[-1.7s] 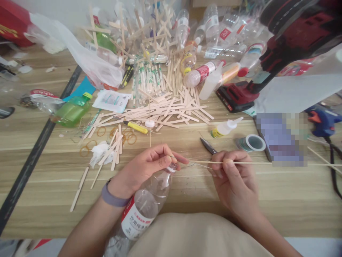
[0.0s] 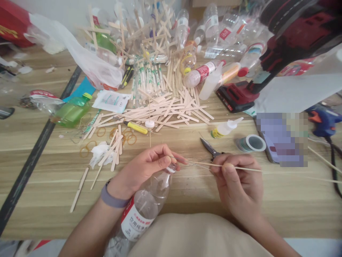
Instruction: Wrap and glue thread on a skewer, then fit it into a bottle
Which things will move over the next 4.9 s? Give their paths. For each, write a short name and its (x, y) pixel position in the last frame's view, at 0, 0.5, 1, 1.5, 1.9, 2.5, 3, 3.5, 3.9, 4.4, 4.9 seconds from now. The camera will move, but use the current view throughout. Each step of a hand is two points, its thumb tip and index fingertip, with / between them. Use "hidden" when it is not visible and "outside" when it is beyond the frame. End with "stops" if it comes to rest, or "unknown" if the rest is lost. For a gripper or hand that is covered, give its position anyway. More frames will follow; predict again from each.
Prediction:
clear plastic bottle with red and white label: (141, 210) (142, 213) (141, 220) (142, 225) (143, 224) (144, 227) (145, 230) (145, 234) (143, 228) (143, 226) (141, 224)
long bamboo skewer: (242, 168) (237, 188) (223, 203) (230, 183) (219, 162) (221, 167) (221, 169) (222, 167) (230, 169) (239, 163) (240, 157)
thin thread: (188, 164) (163, 144) (161, 146) (161, 148) (161, 149) (161, 150) (161, 151) (161, 153) (202, 183) (195, 164) (196, 160)
left hand: (174, 157)/(170, 166) (180, 161)/(175, 170) (184, 163)/(180, 173) (189, 168)/(187, 176) (193, 174)/(190, 184) (198, 181)/(199, 191) (204, 185)/(206, 194) (206, 189)/(208, 197) (181, 157)/(182, 163) (177, 155)/(178, 172) (174, 155)/(183, 165)
right hand: (225, 163)/(227, 169) (209, 171)/(207, 183) (189, 171)/(182, 172) (187, 164)/(187, 169) (185, 158)/(190, 167) (185, 160)/(196, 167) (184, 161)/(193, 166) (191, 160)/(201, 164) (201, 162)/(213, 166) (216, 160)/(222, 163) (227, 156)/(230, 160)

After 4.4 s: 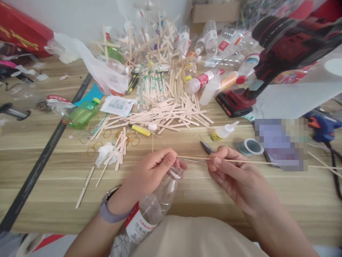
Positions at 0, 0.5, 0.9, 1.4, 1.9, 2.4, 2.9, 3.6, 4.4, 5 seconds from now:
clear plastic bottle with red and white label: (145, 216) (144, 214) (145, 214) (150, 207) (154, 204) (152, 207) (155, 206) (154, 207) (156, 209) (157, 210)
long bamboo skewer: (232, 161) (234, 156) (229, 157) (202, 153) (195, 152) (188, 152) (191, 151) (190, 155) (191, 156) (188, 159)
thin thread: (193, 162) (196, 158) (201, 163) (197, 161) hidden hidden hidden hidden hidden hidden
left hand: (178, 153)/(178, 170) (175, 152)/(182, 164) (173, 162)/(181, 175) (186, 167)/(184, 179) (191, 165)/(193, 174) (191, 165)/(189, 173) (190, 165)/(195, 172) (194, 167)/(195, 173) (195, 168)/(193, 176) (189, 160)/(193, 166)
right hand: (212, 158)/(218, 162) (223, 155)/(225, 160) (222, 162)/(226, 162) (193, 162)/(196, 160) (187, 161)/(192, 161) (182, 165)/(187, 160) (185, 157)/(190, 161) (183, 161)/(190, 158) (184, 166)/(192, 161) (182, 158)/(180, 162)

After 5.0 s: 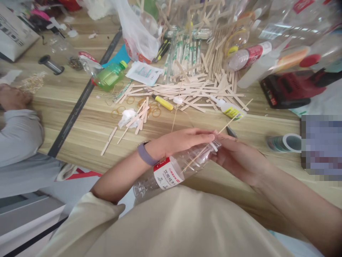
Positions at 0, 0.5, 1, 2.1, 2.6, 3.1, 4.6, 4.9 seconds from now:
clear plastic bottle with red and white label: (174, 171) (174, 170) (182, 162) (184, 164) (183, 164) (183, 163) (162, 168) (154, 172)
long bamboo skewer: (218, 134) (218, 135) (225, 135) outside hidden hidden (263, 146) (264, 150)
small glue bottle with yellow label: (229, 109) (229, 109) (229, 109) (229, 109) (228, 105) (284, 95) (303, 87) (303, 87)
thin thread: hidden (191, 123) (199, 128) stops
left hand: (219, 135)/(220, 143) (194, 130)/(189, 142) (179, 170)/(183, 169) (173, 165)/(181, 158) unknown
right hand: (212, 132)/(206, 137) (209, 131)/(204, 139) (213, 131)/(208, 140) (329, 70)/(280, 97) (224, 105)/(227, 103) (272, 97)/(284, 103) (269, 132)/(260, 144) (281, 134)/(268, 143)

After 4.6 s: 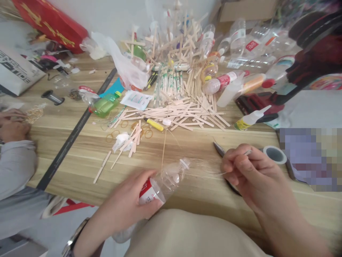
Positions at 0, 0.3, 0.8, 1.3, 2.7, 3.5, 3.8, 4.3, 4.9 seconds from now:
clear plastic bottle with red and white label: (155, 193) (146, 198) (147, 178) (156, 172) (156, 177) (139, 190) (139, 192) (142, 192) (142, 190)
long bamboo skewer: (235, 166) (240, 168) (209, 190) hidden hidden hidden hidden hidden hidden
skewer with white bottle cap and stick propeller: (167, 122) (167, 122) (167, 122) (167, 122) (197, 90) (207, 83) (214, 80) (218, 75) (215, 78)
left hand: (157, 200)/(156, 172) (156, 193)/(155, 171) (148, 160)/(160, 159) (152, 151)/(170, 159) (158, 166)/(170, 160) (141, 187)/(153, 169) (142, 187)/(153, 170) (143, 187)/(155, 171) (145, 183)/(156, 173)
right hand: (236, 153)/(234, 163) (248, 152)/(243, 160) (218, 193)/(218, 203) (196, 202)/(196, 203) (209, 67)/(209, 80) (229, 58)/(223, 71) (235, 57)/(229, 70) (252, 44)/(242, 59) (233, 52)/(230, 64)

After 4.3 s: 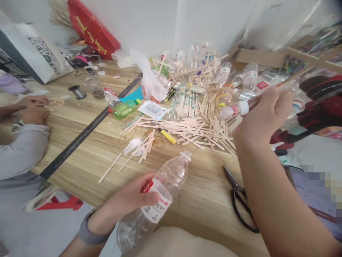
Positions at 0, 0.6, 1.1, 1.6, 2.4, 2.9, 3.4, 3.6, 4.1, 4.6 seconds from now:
clear plastic bottle with red and white label: (155, 201) (156, 200) (166, 177) (173, 174) (175, 190) (177, 180) (177, 178) (177, 178) (177, 179) (180, 178)
skewer with white bottle cap and stick propeller: (243, 108) (239, 109) (192, 133) (199, 134) (219, 139) (213, 134) (209, 133) stops
left hand: (161, 197)/(166, 183) (164, 192)/(168, 184) (165, 162)/(177, 171) (172, 159)/(184, 168) (176, 182)/(191, 175) (176, 172)/(191, 171) (174, 166)/(188, 171) (174, 167)/(188, 170) (174, 168)/(188, 172) (177, 164)/(189, 174)
right hand: (275, 90)/(267, 101) (257, 92)/(256, 102) (195, 116)/(198, 124) unknown

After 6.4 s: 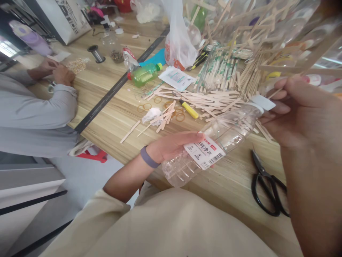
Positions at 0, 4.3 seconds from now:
clear plastic bottle with red and white label: (206, 150) (222, 138)
left hand: (207, 135)/(216, 149) (213, 121)/(244, 138)

